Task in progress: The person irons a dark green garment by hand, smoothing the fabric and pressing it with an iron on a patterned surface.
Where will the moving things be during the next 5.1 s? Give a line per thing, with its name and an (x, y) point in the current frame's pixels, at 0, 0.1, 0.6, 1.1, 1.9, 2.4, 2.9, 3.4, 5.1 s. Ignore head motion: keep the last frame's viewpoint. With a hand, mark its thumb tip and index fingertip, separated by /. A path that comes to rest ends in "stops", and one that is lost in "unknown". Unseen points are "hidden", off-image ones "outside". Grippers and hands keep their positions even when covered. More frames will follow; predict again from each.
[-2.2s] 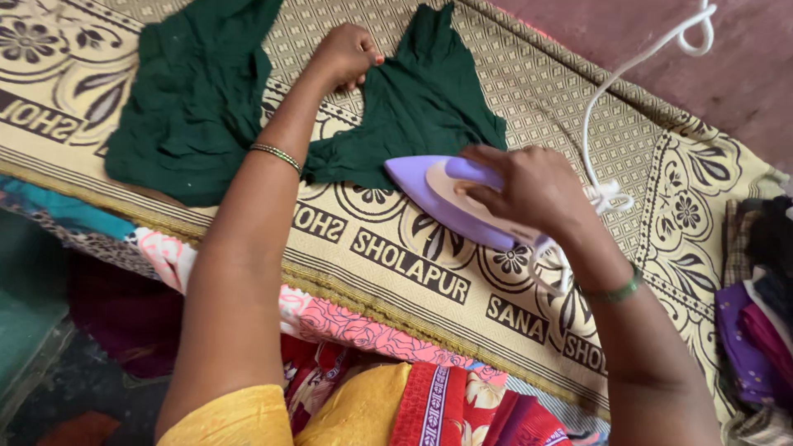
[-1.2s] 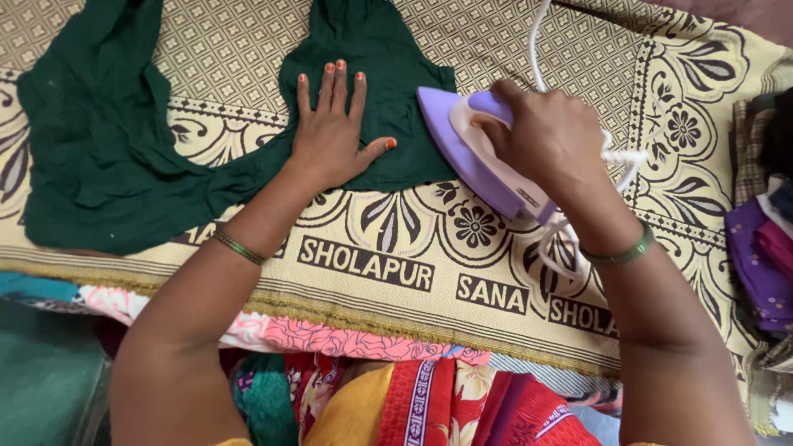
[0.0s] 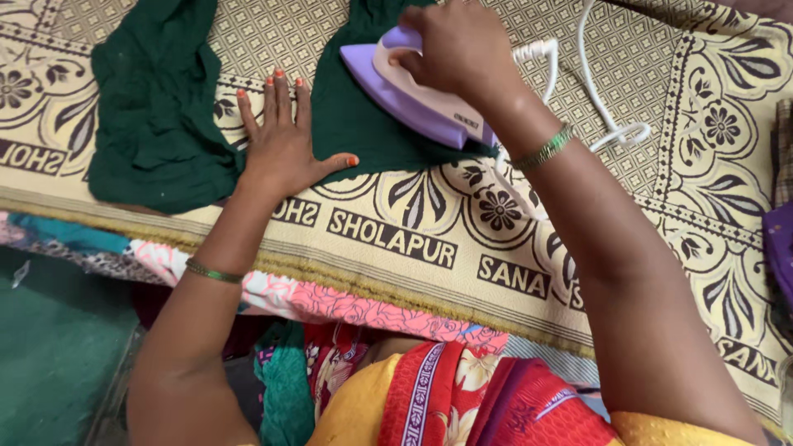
purple electric iron: (415, 97) (417, 96) (436, 169) (391, 143) (351, 159) (504, 161) (501, 93) (539, 157) (441, 81)
dark green blouse: (328, 130) (321, 134) (295, 163) (283, 159) (266, 157) (291, 157) (300, 156) (302, 157) (316, 143)
left hand: (355, 163)/(294, 79) (348, 164)/(287, 83) (283, 149)/(267, 144) (257, 130)/(246, 136) (256, 130)/(249, 138) (260, 134)/(248, 145) (425, 145)/(409, 77) (431, 171)/(400, 83) (332, 187)/(310, 75)
right hand: (400, 62)/(413, 25) (394, 64)/(404, 24) (436, 165)/(437, 125) (378, 124)/(374, 82) (345, 159)/(332, 117) (495, 148)/(496, 114) (500, 48)/(523, 24) (534, 127)/(559, 100) (431, 68)/(438, 27)

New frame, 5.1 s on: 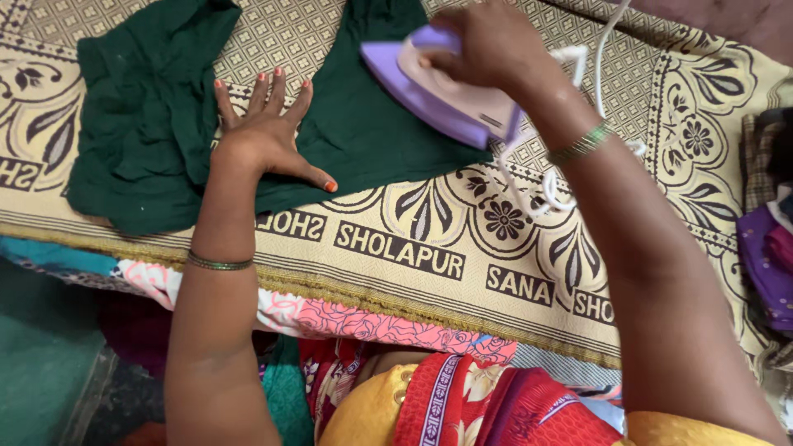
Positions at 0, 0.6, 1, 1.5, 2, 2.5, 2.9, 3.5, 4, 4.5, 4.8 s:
purple electric iron: (441, 89) (449, 136) (411, 97) (424, 146) (414, 87) (509, 159) (472, 73) (501, 143) (477, 104) (445, 159) (390, 108)
dark green blouse: (316, 151) (315, 152) (309, 165) (289, 168) (289, 161) (315, 161) (287, 167) (288, 171) (311, 156) (302, 165) (297, 157)
left hand: (331, 195)/(306, 81) (330, 193)/(290, 79) (313, 124)/(297, 121) (302, 136)/(285, 123) (300, 135)/(290, 128) (327, 101)/(286, 82) (407, 142)/(375, 79) (409, 148)/(371, 79) (341, 196)/(326, 98) (310, 207)/(286, 92) (309, 200)/(271, 90)
right hand: (432, 76)/(438, 36) (441, 116)/(451, 83) (393, 77)/(398, 35) (408, 124)/(412, 85) (397, 50)/(414, 12) (496, 121)/(520, 98) (459, 27)/(484, 5) (491, 116)/(506, 88) (467, 81)/(471, 45) (443, 148)/(451, 117) (368, 82)/(376, 40)

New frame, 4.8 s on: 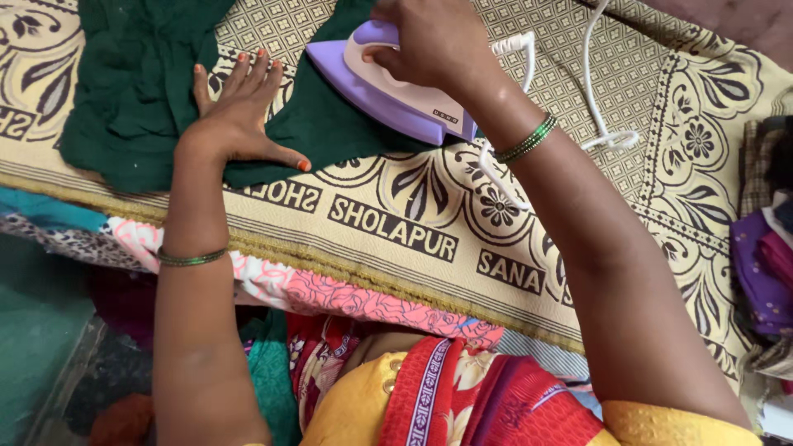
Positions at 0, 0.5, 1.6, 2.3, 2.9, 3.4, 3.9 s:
purple electric iron: (390, 87) (534, 169) (533, 165) (535, 180) (539, 177) (538, 152) (526, 164)
dark green blouse: (295, 130) (257, 156) (325, 172) (351, 186) (352, 185) (363, 178) (347, 178)
left hand: (304, 175)/(273, 62) (379, 157)/(376, 82) (449, 114)/(430, 129) outside (444, 58)/(434, 45) (446, 70)/(453, 46) (418, 14)/outside
right hand: (370, 59)/(380, 17) (520, 142)/(532, 103) (525, 137)/(543, 103) (534, 159)/(550, 130) (537, 149)/(559, 129) (541, 126)/(557, 104) (526, 140)/(539, 117)

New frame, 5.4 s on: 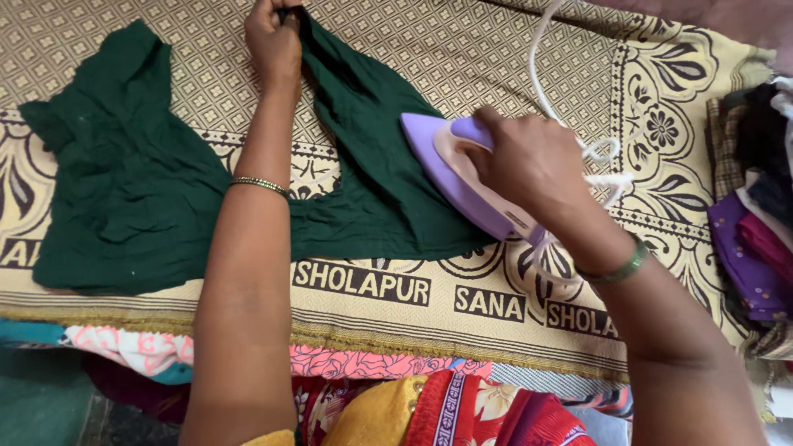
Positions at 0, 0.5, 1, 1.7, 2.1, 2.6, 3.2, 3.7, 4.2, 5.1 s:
purple electric iron: (466, 173) (462, 139) (493, 178) (529, 233) (508, 187) (558, 271) (703, 249) (542, 232) (474, 165) (449, 176)
dark green blouse: (312, 225) (311, 218) (308, 229) (314, 214) (336, 206) (343, 209) (301, 208) (336, 226) (321, 214) (316, 213)
left hand: (296, 13)/(296, 9) (280, 23)/(280, 19) (281, 20)/(274, 30) (294, 23)/(288, 13) (406, 101)/(408, 68) (417, 123)/(409, 82) (497, 177)/(501, 143) (411, 138)/(393, 137) (359, 137)/(352, 143) (353, 148)/(348, 158)
right hand: (458, 144)/(475, 122) (452, 105)/(475, 80) (488, 151)/(511, 126) (522, 215)/(537, 185) (504, 159)/(522, 135) (561, 262)/(569, 223) (725, 245)/(758, 210) (546, 220)/(553, 173) (466, 142)/(470, 104) (438, 151)/(445, 115)

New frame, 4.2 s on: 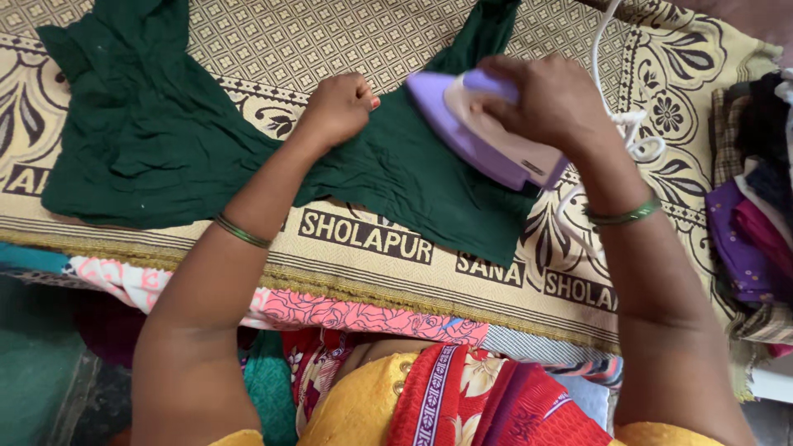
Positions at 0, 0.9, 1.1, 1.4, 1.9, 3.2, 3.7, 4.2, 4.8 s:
purple electric iron: (486, 129) (460, 139) (468, 102) (527, 147) (510, 59) (535, 143) (531, 155) (523, 136) (496, 115)
dark green blouse: (328, 173) (323, 173) (325, 170) (323, 171) (332, 166) (357, 176) (353, 178) (356, 166) (353, 167)
left hand: (372, 99)/(365, 105) (364, 110)/(359, 120) (362, 108)/(357, 117) (362, 111)/(355, 122) (357, 110)/(355, 115) (459, 41)/(451, 29) (433, 33)/(429, 25) (427, 24)/(415, 12) outside
right hand: (480, 104)/(487, 67) (453, 111)/(461, 77) (457, 63)/(476, 35) (514, 106)/(537, 83) (513, 9)/outside (539, 107)/(558, 87) (533, 126)/(550, 107) (525, 120)/(530, 87) (498, 96)/(506, 59)

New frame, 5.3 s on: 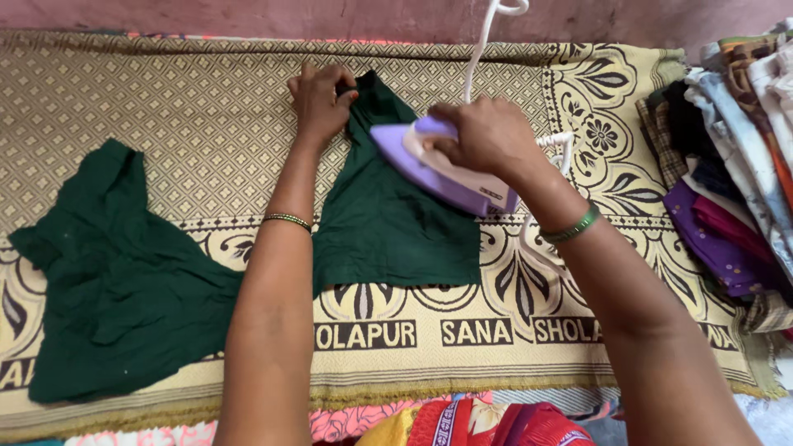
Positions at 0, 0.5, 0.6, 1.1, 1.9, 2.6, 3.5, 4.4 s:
purple electric iron: (444, 166) (443, 143) (453, 157) (442, 138) (421, 124) (419, 117) (431, 121) (450, 151)
dark green blouse: (328, 254) (330, 251) (331, 256) (328, 257) (310, 251) stops
left hand: (356, 94)/(351, 90) (360, 111)/(339, 109) (357, 111)/(339, 111) (352, 114)/(344, 107) (346, 119)/(331, 125) (344, 137)/(336, 143) stops
right hand: (428, 143)/(433, 113) (427, 110)/(443, 88) (439, 126)/(456, 104) (427, 105)/(442, 81) (402, 92)/(414, 64) (403, 82)/(415, 54) (415, 88)/(431, 65) (434, 121)/(443, 96)

